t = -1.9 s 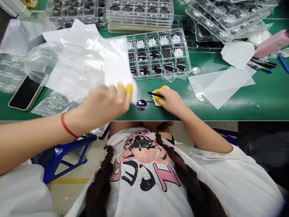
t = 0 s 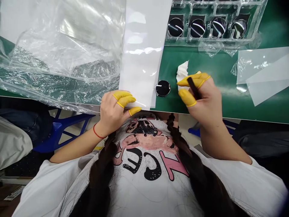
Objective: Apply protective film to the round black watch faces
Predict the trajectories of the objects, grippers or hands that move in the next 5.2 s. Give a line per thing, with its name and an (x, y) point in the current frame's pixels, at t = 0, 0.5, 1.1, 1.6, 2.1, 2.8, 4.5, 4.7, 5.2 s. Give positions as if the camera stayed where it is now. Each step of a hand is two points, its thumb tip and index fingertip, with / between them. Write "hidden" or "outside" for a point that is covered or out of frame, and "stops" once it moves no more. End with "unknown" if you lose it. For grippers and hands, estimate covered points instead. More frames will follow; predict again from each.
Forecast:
white sheet of protective films: (144, 43) (145, 36) stops
black tweezers: (194, 89) (257, 75) (266, 69) hidden (173, 119) (193, 73) hidden hidden hidden
round black watch face: (163, 88) (163, 88) (163, 86) (165, 87) (161, 90) (154, 73) (153, 74) (161, 79) (164, 88)
left hand: (140, 108)/(133, 100) (150, 101)/(152, 82) (161, 95)/(167, 80) (163, 102)/(171, 76) (158, 103)/(165, 78) (149, 84)/(157, 67) (151, 85)/(158, 68) (163, 91)/(167, 67) (161, 99)/(168, 80)
right hand: (180, 90)/(177, 85) (249, 62)/(220, 71) (229, 77)/(217, 71) (186, 107)/(175, 95) (163, 113)/(154, 112) (168, 85)/(164, 86) unknown

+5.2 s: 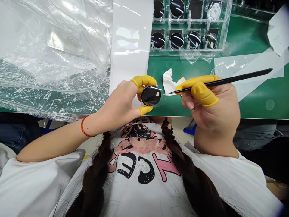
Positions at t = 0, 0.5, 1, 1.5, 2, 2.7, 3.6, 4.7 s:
black tweezers: (219, 82) (215, 83) (213, 84) (212, 75) (203, 78) stops
round black watch face: (151, 95) (151, 96) (153, 97) (159, 105) stops
white scraper card with yellow edge: (182, 83) (182, 83) (182, 83) (182, 83) (196, 84) (169, 98) (182, 100) (167, 92)
left hand: (149, 105)/(153, 88) (149, 106)/(153, 89) (151, 107)/(155, 90) (157, 109)/(159, 97) (153, 110)/(162, 91) (156, 112)/(162, 94) (155, 110)/(159, 94) (151, 121)/(159, 109)
right hand: (195, 84)/(186, 86) (192, 85)/(182, 89) (189, 85)/(180, 91) (208, 83)/(209, 74) (184, 90)/(190, 86) (166, 101)/(167, 102) (177, 101)/(178, 102) (162, 92)/(165, 95)

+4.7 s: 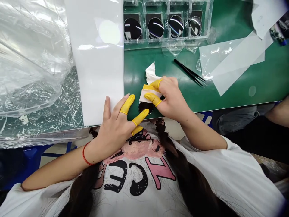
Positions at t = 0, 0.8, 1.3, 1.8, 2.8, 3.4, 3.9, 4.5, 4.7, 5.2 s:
round black watch face: (145, 107) (145, 106) (143, 107) (145, 107) (145, 107) (154, 111) (193, 108) outside outside outside
white scraper card with yellow edge: (149, 95) (136, 93) (147, 112) (147, 121) (161, 109) (164, 96) stops
left hand: (139, 125)/(145, 112) (137, 125)/(146, 111) (145, 115)/(146, 94) (142, 113)/(145, 94) (147, 115)/(142, 87) (151, 116)/(164, 92) (184, 120)/(252, 90) outside outside (217, 8)/(215, 18)
right hand: (145, 93)/(150, 96) (135, 90)/(141, 93) (152, 112)/(144, 109) (152, 122)/(142, 123) (162, 108)/(159, 104) (156, 109)/(161, 86) (218, 95)/(165, 110) (217, 103)/(212, 97) (208, 99)/(211, 92) (216, 88)/(199, 87)

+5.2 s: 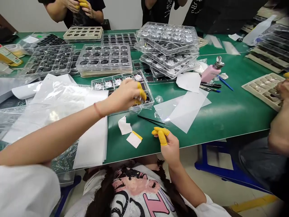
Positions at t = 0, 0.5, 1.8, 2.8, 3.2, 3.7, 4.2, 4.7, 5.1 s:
black tweezers: (152, 121) (152, 121) (152, 121) (152, 121) (153, 119) (103, 143) (101, 143) (103, 143) (104, 141)
round black watch face: (140, 96) (113, 147) (110, 147) (95, 149) (79, 153) (90, 142) stops
small white wiping cloth: (125, 125) (125, 125) (115, 137) (128, 123) stops
left hand: (139, 100)/(142, 102) (119, 155)/(112, 133) (114, 154)/(111, 138) (103, 156)/(95, 140) (85, 159)/(76, 146) (91, 150)/(93, 135) stops
right hand: (157, 132)/(151, 132) (113, 145)/(116, 139) (109, 146)/(105, 146) (128, 126)/(129, 121) (157, 122)/(157, 121) (104, 139)/(108, 135) (99, 142)/(105, 140) (95, 148)/(105, 144) (96, 145)/(103, 143)

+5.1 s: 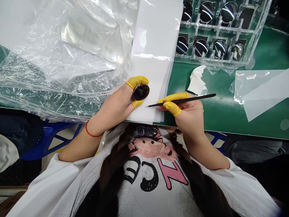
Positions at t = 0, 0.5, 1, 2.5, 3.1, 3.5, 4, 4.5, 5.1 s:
black tweezers: (182, 101) (181, 100) (182, 99) (182, 106) (185, 107) (185, 106) hidden hidden (259, 120)
round black watch face: (141, 92) (142, 92) (141, 92) (141, 92) (141, 91) (141, 92) (140, 91) (154, 113) (155, 113)
left hand: (141, 103)/(148, 83) (140, 101)/(147, 83) (139, 100)/(145, 83) (139, 100)/(144, 82) (139, 100)/(145, 82) (139, 100)/(146, 83) (140, 102)/(144, 82) (155, 124)/(160, 102) (155, 125)/(160, 103)
right hand: (162, 101)/(165, 100) (161, 102)/(163, 101) (166, 108)/(166, 101) (156, 106)/(157, 104) (157, 106)/(159, 104) (156, 104)/(157, 105) (213, 112)/(204, 113) (221, 115)/(195, 112) (219, 112)/(199, 110)

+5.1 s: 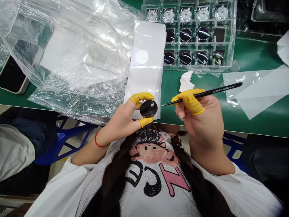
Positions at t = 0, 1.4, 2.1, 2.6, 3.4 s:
black tweezers: (203, 95) (214, 95) (213, 92) stops
round black watch face: (149, 108) (171, 112) (173, 110) (171, 112) (173, 110)
white scraper card with yellow edge: (191, 106) (191, 106) (200, 104) (179, 111) (181, 103)
left hand: (150, 119)/(151, 99) (171, 118)/(174, 103) (171, 121)/(176, 92) (171, 119)/(176, 100) (173, 117)/(173, 94)
right hand: (185, 96)/(179, 100) (202, 99)/(208, 92) (195, 104)/(195, 102) (178, 110)/(175, 112) (177, 103)/(177, 105)

